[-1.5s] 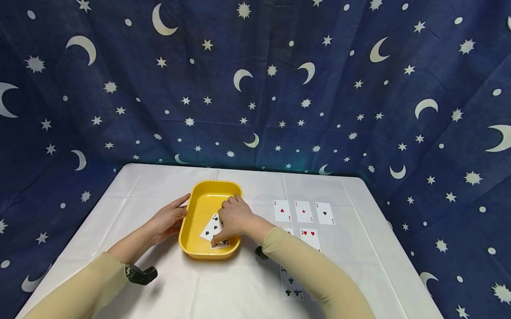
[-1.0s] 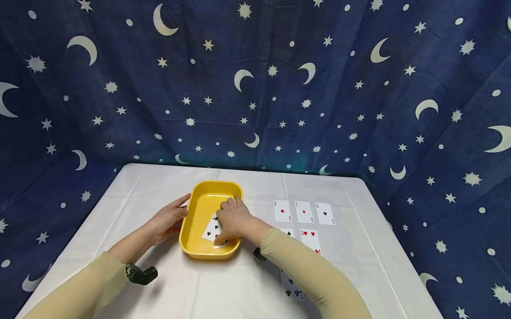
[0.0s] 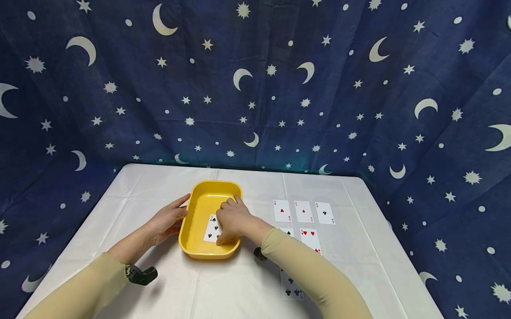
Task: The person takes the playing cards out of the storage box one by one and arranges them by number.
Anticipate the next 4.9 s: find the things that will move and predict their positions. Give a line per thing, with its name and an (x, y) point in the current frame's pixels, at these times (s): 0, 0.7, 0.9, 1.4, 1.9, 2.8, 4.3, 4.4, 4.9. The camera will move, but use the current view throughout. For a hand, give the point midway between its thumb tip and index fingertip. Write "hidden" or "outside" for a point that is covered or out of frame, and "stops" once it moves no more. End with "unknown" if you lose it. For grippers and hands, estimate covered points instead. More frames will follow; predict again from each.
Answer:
five of spades playing card: (215, 229) (215, 231) (214, 231) (214, 231) (214, 225) (256, 214) (334, 248) (336, 251) (344, 268)
right hand: (220, 234) (219, 234) (218, 236) (219, 235) (218, 228) (260, 217) (340, 252) (342, 254) (351, 271)

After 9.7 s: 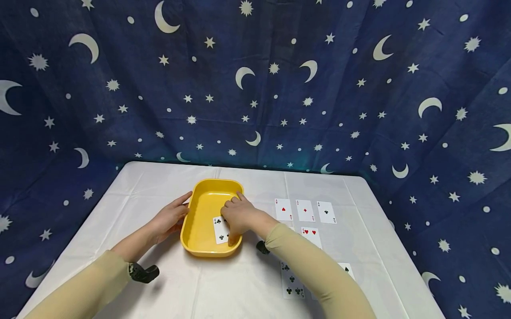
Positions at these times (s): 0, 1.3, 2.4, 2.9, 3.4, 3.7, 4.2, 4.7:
four of clubs playing card: (224, 229) (220, 228) (234, 209) (262, 207) (296, 212) (317, 217) (333, 233) (336, 240)
right hand: (227, 232) (223, 230) (235, 211) (264, 209) (299, 213) (320, 219) (337, 233) (340, 242)

